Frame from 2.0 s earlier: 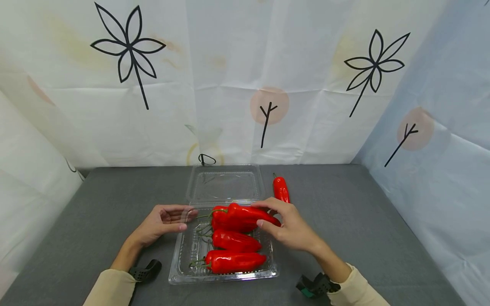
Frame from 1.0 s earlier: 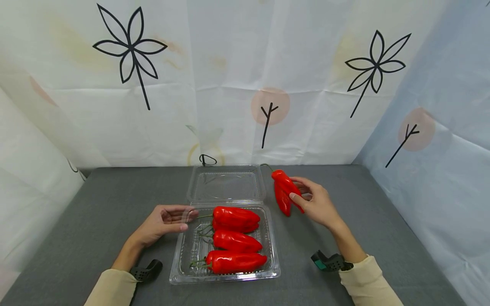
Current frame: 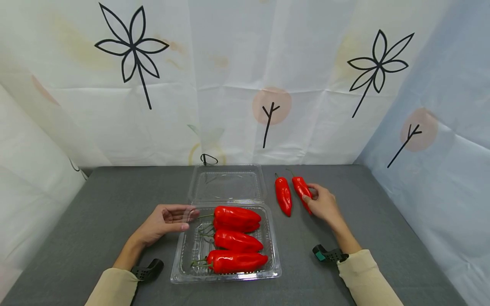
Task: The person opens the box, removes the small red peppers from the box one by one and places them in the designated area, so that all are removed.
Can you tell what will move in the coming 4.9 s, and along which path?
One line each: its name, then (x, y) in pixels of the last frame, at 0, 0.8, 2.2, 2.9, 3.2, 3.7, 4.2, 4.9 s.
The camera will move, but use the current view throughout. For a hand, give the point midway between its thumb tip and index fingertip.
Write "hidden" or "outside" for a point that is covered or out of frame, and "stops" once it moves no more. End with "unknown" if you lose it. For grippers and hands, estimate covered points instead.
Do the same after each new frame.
right hand: (305, 192) (303, 192) (296, 191) (296, 190) (297, 189) (299, 187) (288, 188) (257, 209)

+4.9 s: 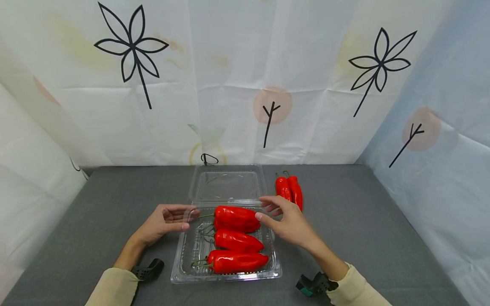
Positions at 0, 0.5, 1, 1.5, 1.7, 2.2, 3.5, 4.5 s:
small red pepper: (236, 262) (236, 262) (236, 262) (231, 261) (231, 261) (231, 260) (271, 206) (291, 193)
right hand: (257, 210) (237, 234) (226, 256) (225, 262) (226, 264) (226, 263) (267, 206) (288, 190)

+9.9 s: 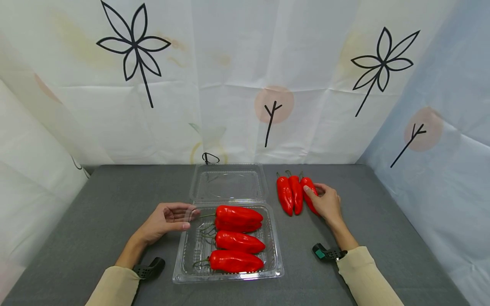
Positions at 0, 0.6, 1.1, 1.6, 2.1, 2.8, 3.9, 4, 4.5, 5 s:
right hand: (310, 187) (310, 188) (310, 187) (313, 184) (303, 181) (279, 191) (250, 199) (249, 200) (245, 204) (237, 214)

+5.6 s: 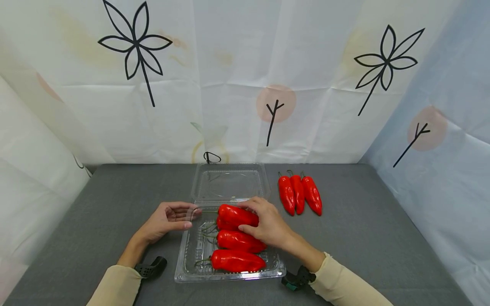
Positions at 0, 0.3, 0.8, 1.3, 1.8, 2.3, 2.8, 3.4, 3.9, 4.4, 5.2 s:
small red pepper: (238, 216) (239, 217) (243, 213) (253, 205) (268, 196) (295, 184) (318, 183) (327, 189) (325, 193) stops
right hand: (237, 219) (237, 219) (243, 215) (252, 208) (269, 198) (296, 183) (319, 179) (329, 187) stops

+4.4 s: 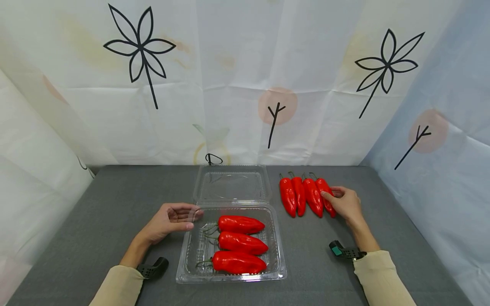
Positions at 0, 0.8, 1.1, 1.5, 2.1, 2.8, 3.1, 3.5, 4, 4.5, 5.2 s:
right hand: (327, 192) (328, 191) (329, 187) (311, 187) (273, 210) (269, 214) stops

